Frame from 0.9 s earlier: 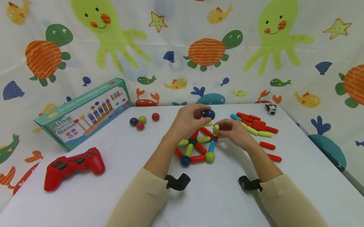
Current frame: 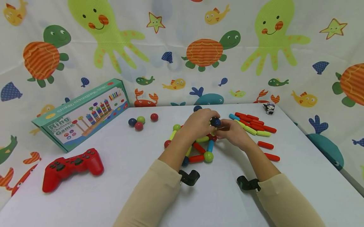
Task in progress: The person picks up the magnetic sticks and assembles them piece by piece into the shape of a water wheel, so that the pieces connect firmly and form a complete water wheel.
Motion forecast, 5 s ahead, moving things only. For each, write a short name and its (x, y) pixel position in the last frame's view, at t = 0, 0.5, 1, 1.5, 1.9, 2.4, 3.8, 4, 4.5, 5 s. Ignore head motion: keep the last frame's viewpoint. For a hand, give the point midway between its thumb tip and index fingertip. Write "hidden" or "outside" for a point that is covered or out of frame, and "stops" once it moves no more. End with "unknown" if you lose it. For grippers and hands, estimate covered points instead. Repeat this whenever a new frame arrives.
lime green magnetic stick: (214, 130) (214, 130) (214, 131) (213, 131) (203, 120) (196, 118) stops
dark blue magnetic ball: (216, 122) (215, 122) (215, 122) (215, 122) (204, 112) (196, 111) stops
red magnetic stick: (272, 157) (272, 157) (272, 157) (272, 157) (272, 157) hidden (207, 126) (205, 125) stops
red magnetic stick: (266, 145) (266, 145) (266, 145) (266, 145) (266, 145) (266, 145) (266, 145) (266, 145) (266, 145) (256, 139)
left hand: (214, 123) (210, 120) (180, 119) (174, 126) (167, 137) (173, 129) (192, 128) stops
right hand: (210, 129) (210, 130) (224, 135) (205, 155) (210, 142) (221, 133) (203, 126) (199, 125) (231, 127) (250, 141)

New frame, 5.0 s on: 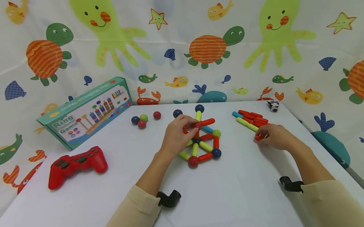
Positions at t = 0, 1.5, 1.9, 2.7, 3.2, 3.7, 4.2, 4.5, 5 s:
red magnetic stick: (260, 137) (218, 127) stops
red magnetic ball: (142, 124) (142, 125) (148, 126) (223, 113) (219, 119) stops
left hand: (195, 125) (138, 121) (145, 124) (221, 112) (217, 119) (213, 119) (182, 107) (173, 109) (173, 125)
right hand: (253, 139) (215, 126) (215, 126) (215, 125) (215, 126) (215, 126) (214, 129) (216, 133) (215, 150)

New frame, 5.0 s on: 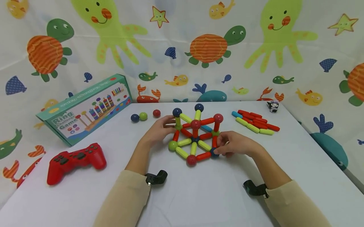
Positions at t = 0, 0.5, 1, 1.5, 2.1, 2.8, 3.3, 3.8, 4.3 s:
dark blue magnetic ball: (199, 108) (190, 108) (183, 109) stops
red magnetic stick: (207, 122) (204, 118) (202, 115) stops
red magnetic stick: (217, 127) (210, 121) (204, 117) hidden hidden hidden hidden hidden hidden
red magnetic ball: (218, 118) (212, 113) (205, 107) stops
lime green magnetic stick: (253, 128) (253, 128) (253, 128) hidden hidden (247, 128) (223, 123) (209, 122) (211, 122)
left hand: (173, 124) (171, 130) (170, 137) (170, 122) (176, 122) (176, 123) (175, 123) stops
right hand: (214, 149) (215, 142) (215, 132) (246, 126) (249, 126) (241, 132) (219, 123) (207, 121) (243, 122)

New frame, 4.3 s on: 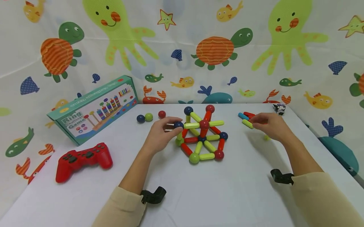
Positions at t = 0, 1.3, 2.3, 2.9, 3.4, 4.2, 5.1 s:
lime green magnetic stick: (267, 137) (226, 128) stops
dark blue magnetic ball: (140, 119) (141, 118) (157, 97) (228, 116) (228, 120) stops
lime green magnetic ball: (148, 117) (148, 117) (156, 119) stops
left hand: (179, 125) (135, 114) (154, 95) (226, 115) (228, 123) (222, 120) (171, 118)
right hand: (249, 124) (223, 129) (222, 130) (222, 130) (222, 130) (222, 130) (225, 141)

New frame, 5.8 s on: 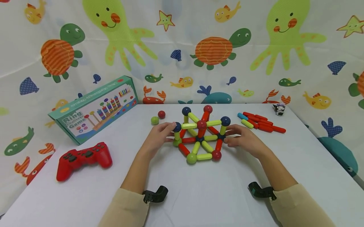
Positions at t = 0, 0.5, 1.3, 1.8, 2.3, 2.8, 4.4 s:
magnetic stick-and-ball wheel: (200, 137) (201, 138) (201, 137) (200, 137) (202, 133) (202, 131) (204, 130)
lime green magnetic stick: (186, 119) (189, 119) hidden hidden (208, 114) (223, 121) (224, 132)
dark blue magnetic ball: (187, 111) (189, 111) (199, 108) (200, 108) (209, 107) (224, 113) (226, 123)
red magnetic stick: (205, 117) (208, 119) (211, 119) (211, 120) (213, 119) (212, 124) (204, 123)
red magnetic stick: hidden (210, 120) (218, 123) (219, 123) (224, 126) (221, 138) (205, 143)
red magnetic ball: (208, 109) (212, 112) (220, 115) (220, 115) (225, 118) (223, 130) (206, 133)
lime green magnetic stick: (214, 123) (215, 126) (214, 128) (213, 128) (211, 128) (201, 126) (194, 119)
lime green magnetic stick: (223, 130) (225, 134) (223, 141) (223, 142) (219, 144) (199, 146) (184, 133)
dark blue magnetic ball: (225, 121) (228, 125) (226, 133) (226, 133) (221, 135) (200, 136) (184, 124)
left hand: (173, 125) (172, 123) (171, 118) (173, 141) (176, 132) (178, 115) (169, 126)
right hand: (221, 135) (222, 139) (224, 146) (221, 127) (222, 131) (222, 142) (238, 126)

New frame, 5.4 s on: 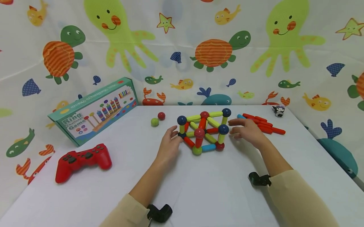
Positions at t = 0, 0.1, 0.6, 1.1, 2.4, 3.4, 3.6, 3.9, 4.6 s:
lime green magnetic stick: hidden hidden (243, 127) (242, 122) (189, 122) (191, 126) stops
left hand: (176, 131) (175, 128) (178, 119) stops
right hand: (228, 125) (234, 122) (241, 129) (236, 121) (184, 123) (220, 112) (240, 116) (250, 124) (243, 131)

